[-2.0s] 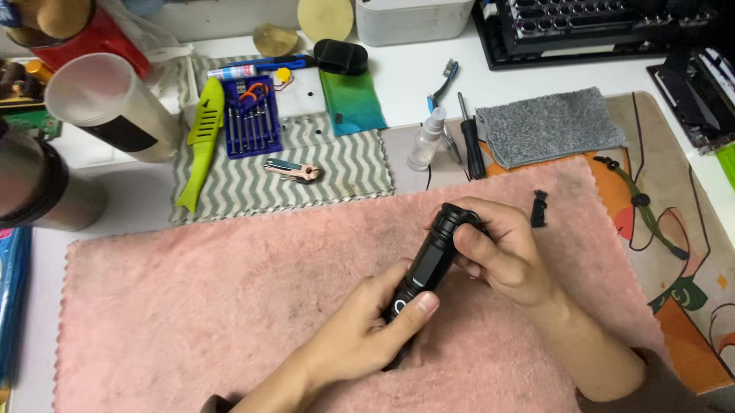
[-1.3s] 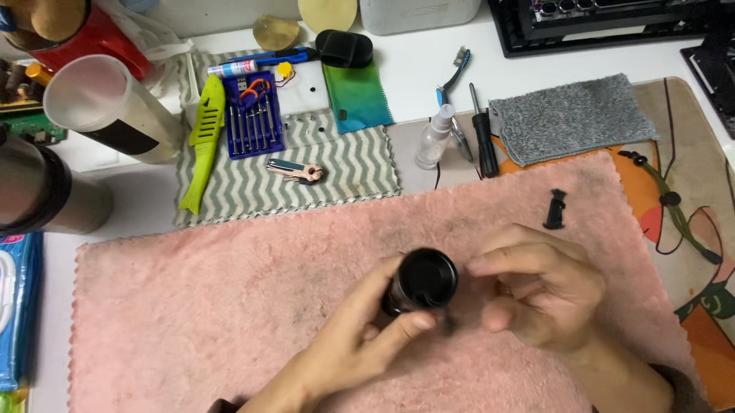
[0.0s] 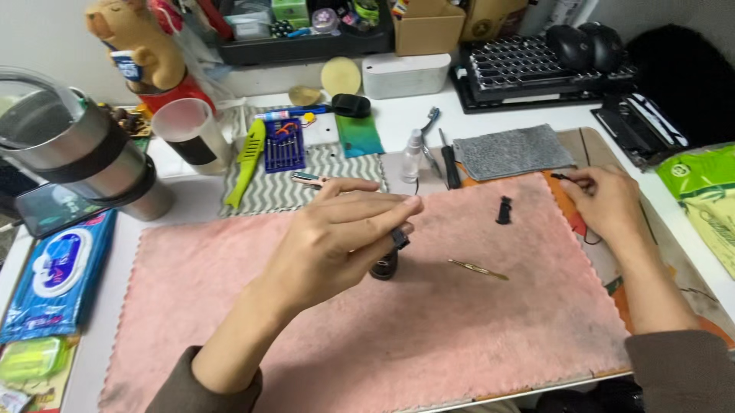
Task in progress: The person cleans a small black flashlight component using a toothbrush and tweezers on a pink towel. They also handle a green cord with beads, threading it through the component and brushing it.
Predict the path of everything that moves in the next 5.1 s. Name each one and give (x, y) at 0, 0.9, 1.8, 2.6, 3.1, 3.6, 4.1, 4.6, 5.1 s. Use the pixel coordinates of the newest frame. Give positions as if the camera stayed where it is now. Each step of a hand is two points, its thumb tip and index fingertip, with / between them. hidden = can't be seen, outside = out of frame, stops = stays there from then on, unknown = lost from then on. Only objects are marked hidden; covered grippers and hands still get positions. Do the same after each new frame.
black flashlight: (386, 259) (357, 261) (296, 263) (297, 238) (300, 234) stops
green cord with black beads: (565, 178) (506, 213) (434, 214) (416, 237) (414, 235) (404, 233) (396, 237) (391, 241) (413, 226)
left hand: (400, 230)/(419, 204) (426, 210)/(432, 179) (396, 250)/(392, 243) (386, 248)/(386, 235) (388, 248)/(385, 235) (388, 249)/(384, 236) (386, 248)/(384, 242) (385, 242)/(376, 251) (389, 245)/(384, 235)
right hand: (564, 183)/(570, 177) (511, 226)/(501, 201) (431, 223)/(419, 207) (422, 252)/(416, 236) (418, 257)/(415, 242) (415, 263)/(412, 246) (412, 265)/(411, 249) (409, 265)/(405, 255) (423, 254)/(417, 239)

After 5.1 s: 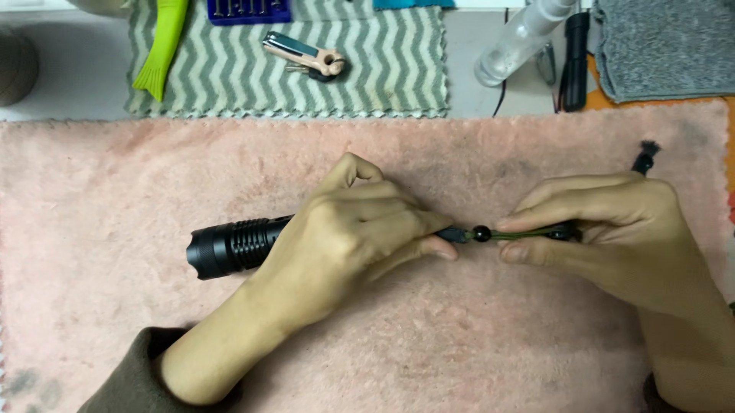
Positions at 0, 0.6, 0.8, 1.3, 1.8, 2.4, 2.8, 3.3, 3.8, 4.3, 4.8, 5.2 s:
black flashlight: (276, 235) (282, 239) (282, 241) (282, 242) (281, 240) (276, 243) (278, 244) (277, 245) (304, 240) stops
green cord with black beads: (517, 234) (510, 236) (515, 230) (522, 239) (538, 222) (541, 212) (570, 204) (566, 218) (593, 228) (603, 240) (580, 243) (574, 248)
left hand: (455, 256)/(446, 229) (473, 265)/(474, 212) (465, 256)/(454, 232) (459, 262)/(463, 228) (457, 234)/(451, 215) (455, 236)/(459, 202) (459, 251)/(458, 196) (465, 266)/(460, 189) (623, 280)/(606, 219) (604, 272)/(600, 240) (545, 270)/(537, 239) (534, 275)/(522, 249)
right hand: (500, 253)/(497, 227) (520, 247)/(514, 226) (510, 237)/(502, 212) (473, 250)/(478, 215) (524, 221)/(532, 212) (525, 230)/(541, 183) (578, 212)/(594, 174) (614, 222)/(603, 202) (603, 233)/(628, 218) (609, 253)/(618, 244) (627, 249)/(626, 247) (614, 261)/(622, 252)

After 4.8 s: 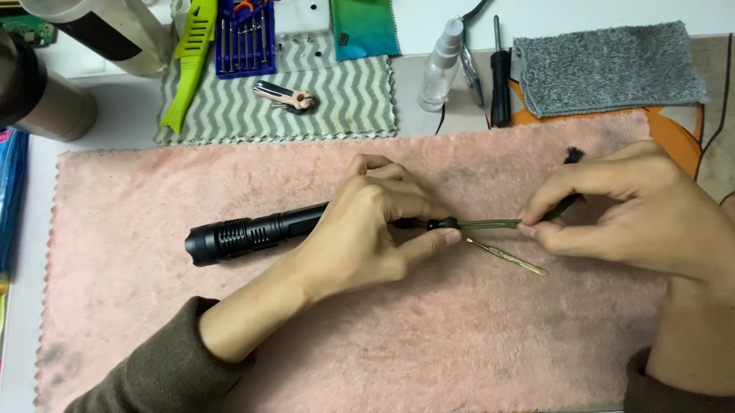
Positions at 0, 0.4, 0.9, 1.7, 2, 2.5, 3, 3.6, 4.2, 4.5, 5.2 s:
green cord with black beads: (489, 224) (484, 228) (486, 212) (486, 206) (479, 202) (469, 206) (496, 189) (502, 167) (444, 226) (443, 233) (432, 243)
left hand: (456, 243)/(455, 222) (445, 246)/(442, 230) (422, 236)/(413, 211) (427, 227)/(407, 214) (428, 218)/(409, 210) (427, 217)/(415, 202) (422, 206)/(413, 196) (423, 206)/(413, 174) (429, 247)/(430, 205) (426, 245)/(442, 219) (411, 242)/(434, 233)
right hand: (534, 230)/(528, 226) (525, 240)/(526, 231) (545, 216)/(517, 194) (599, 146)/(584, 126) (465, 227)/(453, 184) (446, 221)/(435, 197) (556, 217)/(536, 161) (568, 185)/(586, 133) (446, 241)/(442, 215) (456, 251)/(470, 202) (451, 256)/(462, 220)

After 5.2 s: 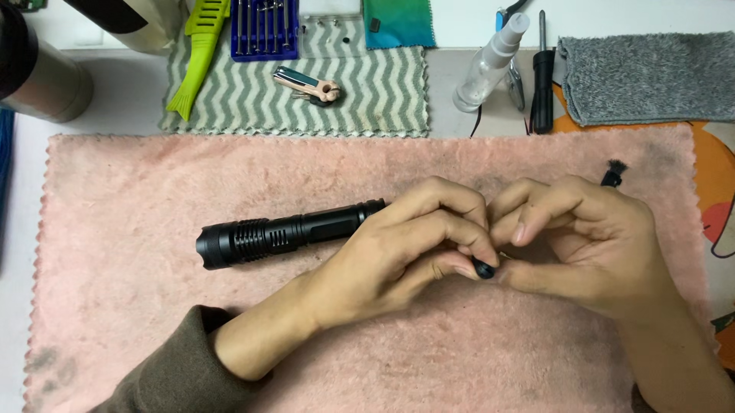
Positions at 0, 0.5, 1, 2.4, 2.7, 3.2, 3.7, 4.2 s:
green cord with black beads: (483, 266) (478, 243) (491, 232) (465, 228) (462, 243) (453, 259) (449, 259) (450, 264)
left hand: (471, 269)/(492, 258) (473, 255)/(483, 228) (468, 241)/(465, 216) (468, 252)/(471, 214) (470, 266)/(474, 234) (470, 286)/(446, 264) (468, 278)/(406, 265) (468, 284)/(432, 270)
right hand: (496, 278)/(516, 240) (490, 272)/(493, 223) (508, 233)/(505, 217) (473, 235)/(475, 214) (459, 245)/(467, 229) (456, 278)/(462, 259) (454, 277)/(452, 258) (453, 278)/(451, 261)

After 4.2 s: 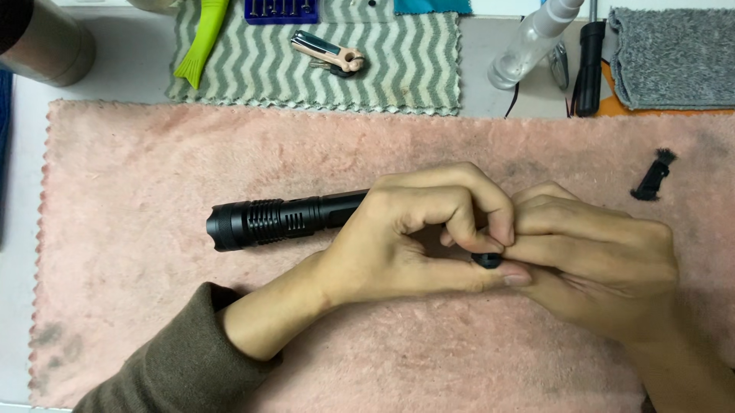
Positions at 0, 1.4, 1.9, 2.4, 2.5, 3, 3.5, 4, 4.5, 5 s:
green cord with black beads: (488, 259) (499, 245) (531, 224) (542, 225) (541, 226) (536, 224) (542, 239) (531, 231) (540, 236) (516, 239)
left hand: (514, 285)/(472, 267) (510, 271)/(532, 231) (508, 238)/(522, 203) (510, 248)/(521, 210) (508, 251)/(517, 217) (505, 246)/(510, 219) (506, 257)/(512, 228) (507, 259)/(513, 233) (501, 265)/(521, 210) (502, 253)/(522, 222)
right hand: (489, 274)/(486, 255) (522, 243)/(527, 224) (538, 235)/(549, 211) (543, 248)/(558, 232) (541, 245)/(554, 231) (538, 247)/(551, 232) (514, 264)/(532, 216) (515, 262)/(527, 228) (526, 257)/(527, 218) (523, 240)/(510, 219)

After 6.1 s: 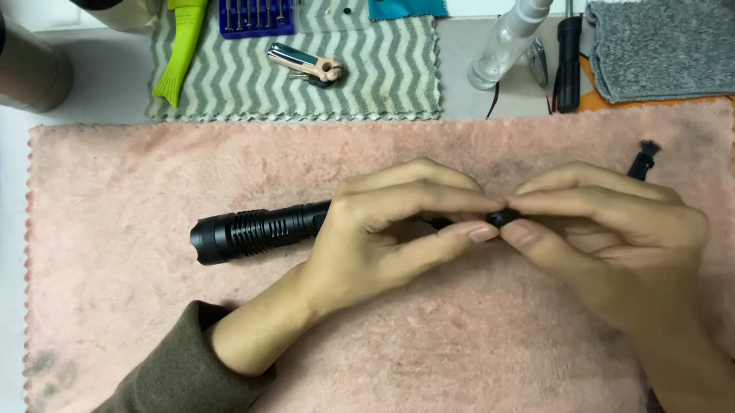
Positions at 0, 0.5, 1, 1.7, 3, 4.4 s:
black flashlight: (289, 226) (289, 226) (290, 209) (244, 201) (241, 205) (228, 207)
green cord with black beads: (501, 218) (503, 217) (523, 205) (481, 213) (480, 216) (473, 216)
left hand: (485, 238)/(496, 205) (489, 236)/(494, 207) (464, 217)/(443, 209) (404, 232)/(404, 202) (424, 226)/(419, 208) (406, 229)/(406, 216)
right hand: (506, 227)/(511, 200) (502, 225)/(510, 204) (596, 146)/(590, 118) (581, 226)/(564, 190) (467, 257)/(466, 191) (499, 237)/(480, 205)

